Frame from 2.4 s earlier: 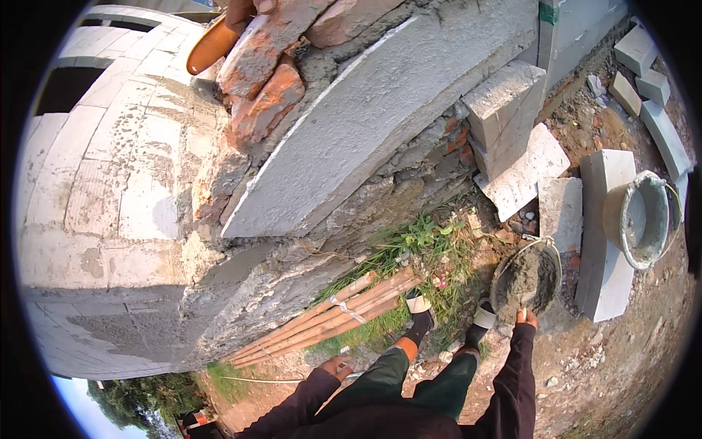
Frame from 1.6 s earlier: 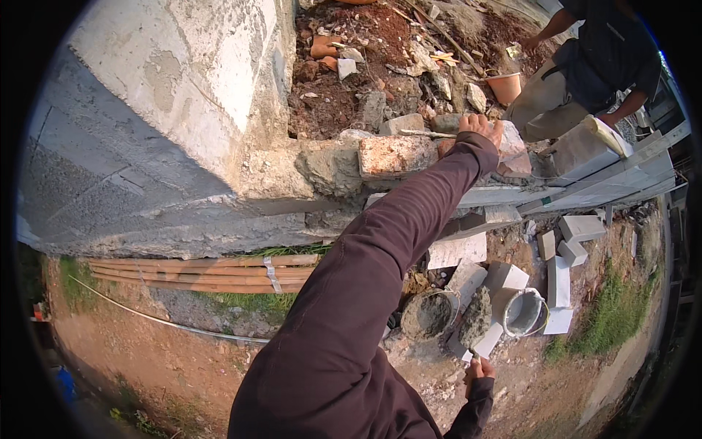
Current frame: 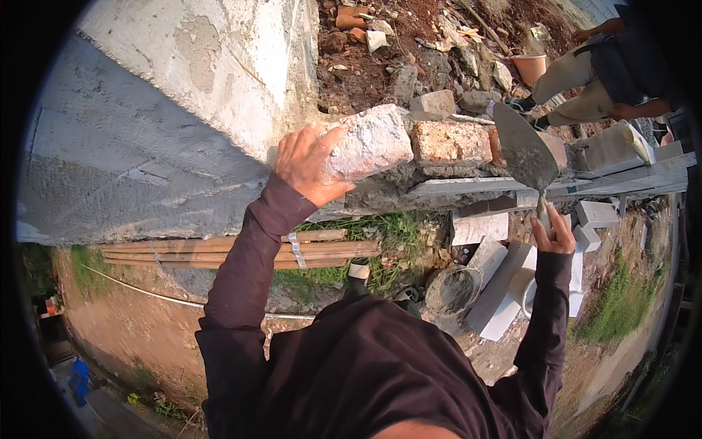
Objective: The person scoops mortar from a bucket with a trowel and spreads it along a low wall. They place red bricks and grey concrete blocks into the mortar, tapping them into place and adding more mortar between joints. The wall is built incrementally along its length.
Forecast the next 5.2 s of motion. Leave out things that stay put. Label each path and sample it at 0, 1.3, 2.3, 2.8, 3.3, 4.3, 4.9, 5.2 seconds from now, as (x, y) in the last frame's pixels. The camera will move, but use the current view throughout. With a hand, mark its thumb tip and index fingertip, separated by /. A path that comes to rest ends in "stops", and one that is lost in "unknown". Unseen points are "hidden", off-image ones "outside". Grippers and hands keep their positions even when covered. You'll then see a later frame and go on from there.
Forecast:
pointed steel trowel with wooden handle: (531, 162) (512, 228) (485, 306) (458, 312) (436, 294) (556, 163) (541, 219) (471, 310)
left hand: (341, 184)/(340, 129) (360, 148)/(342, 98) (348, 163)/(347, 112) (324, 222)/(325, 198) (289, 340)/(280, 327) (310, 286)/(303, 282) (301, 273)/(299, 270) (274, 272)/(268, 268)
right hand: (537, 224)/(547, 205) (508, 274)/(518, 264) (474, 331)/(480, 328) (454, 330)/(456, 333) (431, 309)/(433, 311) (552, 214)/(564, 204) (525, 260)/(534, 257) (461, 327)/(466, 331)

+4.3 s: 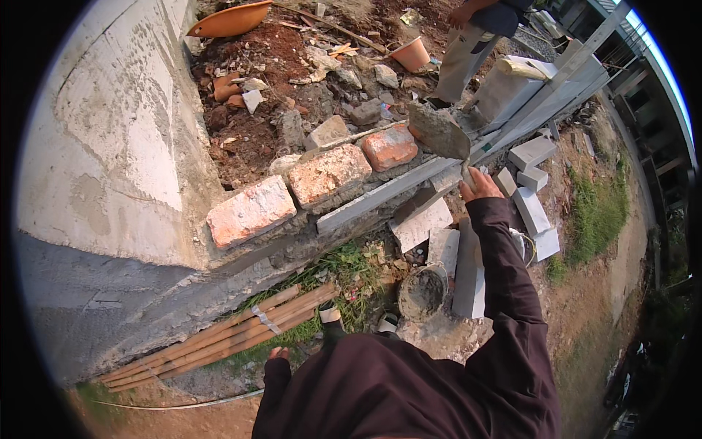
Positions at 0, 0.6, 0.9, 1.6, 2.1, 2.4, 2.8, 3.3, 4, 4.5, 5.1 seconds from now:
pointed steel trowel with wooden handle: (446, 136) (459, 194) (445, 303) (408, 299) (432, 296) (456, 251) (443, 140) (478, 125) (481, 229) (433, 307) (404, 303)
left hand: (286, 348)/(279, 346) (272, 340)/(270, 338) (250, 348)/(244, 347) (248, 405)/(241, 404) (278, 375)/(270, 376) (294, 364)/(287, 365) (288, 363)/(282, 364) (289, 359)/(283, 360) (288, 358)/(281, 358) (297, 359)/(286, 361) (270, 380)/(262, 379)
right hand: (463, 185)/(473, 168) (460, 239)/(470, 231) (443, 323)/(451, 324) (406, 311)/(409, 314) (430, 318)/(435, 317) (456, 284)/(462, 276) (460, 129)/(448, 131) (476, 162)/(486, 155) (475, 256)/(482, 251) (431, 320)/(436, 318) (404, 319)/(409, 318)

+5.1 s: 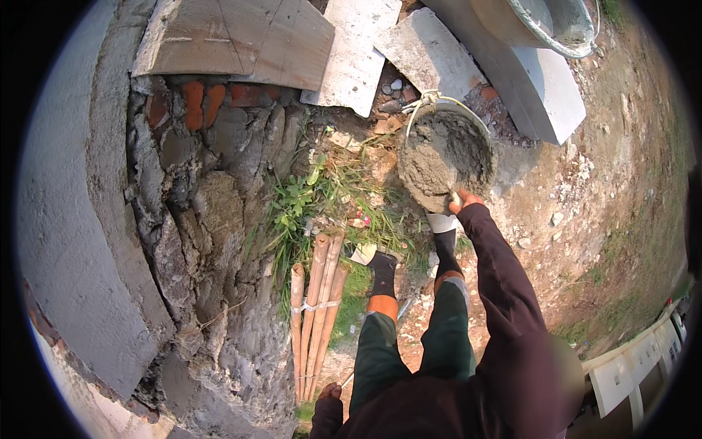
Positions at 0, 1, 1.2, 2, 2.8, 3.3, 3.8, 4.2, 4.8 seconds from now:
pointed steel trowel with wooden handle: (437, 178) hidden hidden hidden (255, 311) (492, 184) (435, 179) (453, 179) hidden
left hand: (338, 389)/(335, 387) (346, 366)/(350, 361) (351, 363)/(355, 357) (334, 345)/(339, 343) (319, 344)/(322, 339) (345, 381)/(344, 378) (366, 409)/(365, 409) (358, 396)/(357, 393) (350, 367)/(352, 360)

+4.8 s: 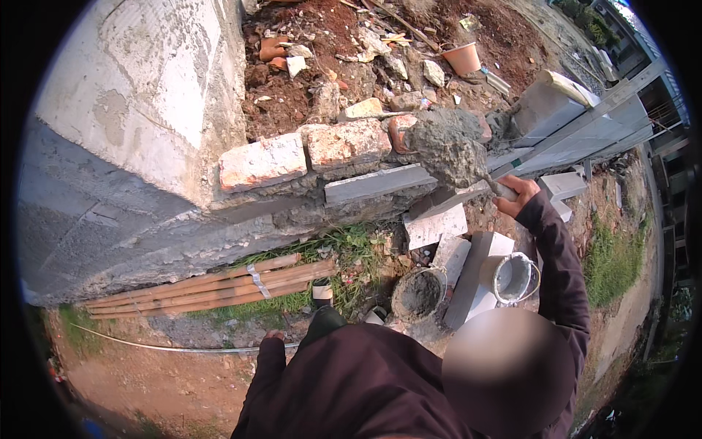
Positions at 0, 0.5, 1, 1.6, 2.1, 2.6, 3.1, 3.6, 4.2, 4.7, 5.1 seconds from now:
pointed steel trowel with wooden handle: (455, 157) (428, 142) (448, 146) (396, 155) (360, 163) (471, 255) (423, 309) (402, 305) (419, 264) (297, 111) (284, 122)
left hand: (282, 332)/(278, 331) (278, 324)/(278, 325) (273, 311)/(273, 314) (273, 304)/(270, 304) (275, 304)/(274, 301) (262, 321)/(261, 322) (241, 375)/(235, 376) (255, 364)/(248, 365) (291, 338)/(284, 337) (256, 274)/(250, 267) (227, 221)/(219, 206)
right hand: (498, 203)/(500, 187) (462, 187)/(467, 167) (465, 177)/(466, 182) (416, 189)/(422, 193) (382, 201)/(394, 194) (450, 298)/(465, 293) (415, 320)/(419, 321) (395, 322)/(397, 323) (437, 303)/(438, 299) (354, 142)/(357, 126) (315, 161)/(327, 146)

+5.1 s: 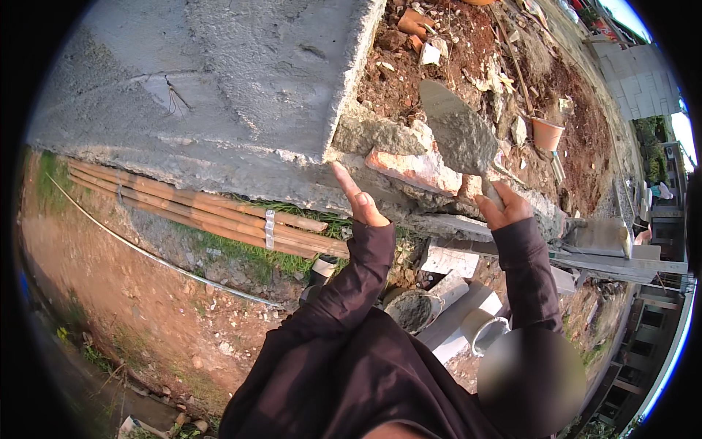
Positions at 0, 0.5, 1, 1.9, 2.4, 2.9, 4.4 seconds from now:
pointed steel trowel with wooden handle: (464, 138) (431, 139) (493, 230) (387, 304) (413, 321) (493, 240) (436, 181)
left hand: (354, 197)/(332, 164) (321, 199)/(324, 158) (351, 178)/(332, 150) (310, 306)/(298, 288) (323, 268)/(302, 248) (330, 184)/(323, 160) unknown
right hand: (479, 199)/(487, 189) (448, 194)/(455, 193) (485, 286)/(492, 279) (381, 314)/(382, 319) (400, 342)/(399, 342) (513, 291)/(516, 280) (473, 222)/(472, 206)

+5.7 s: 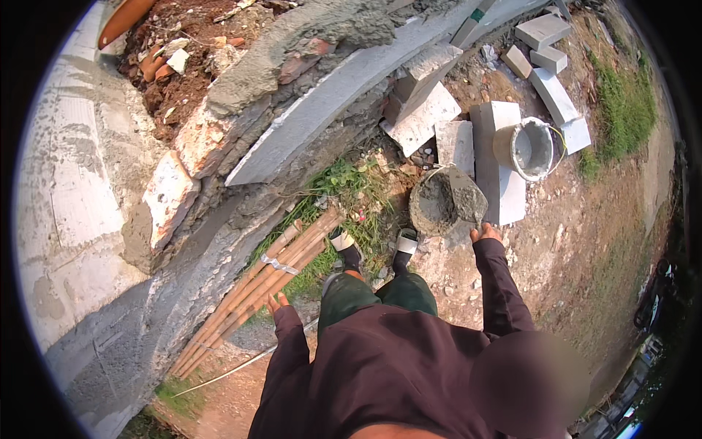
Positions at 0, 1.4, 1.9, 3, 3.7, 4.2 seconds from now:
pointed steel trowel with wooden handle: (468, 202) (376, 192) (199, 172) (239, 120) (343, 25) (469, 161)
left hand: (280, 294)/(268, 292) (294, 309)/(297, 316) (288, 305)/(295, 311) (280, 287)/(286, 295) (270, 285)/(273, 293) (260, 282)/(261, 290)
right hand: (471, 231)/(481, 228) (434, 245)/(439, 229) (238, 204)/(241, 207) (277, 149)/(300, 127) (389, 53)/(409, 46) (481, 206)/(494, 201)

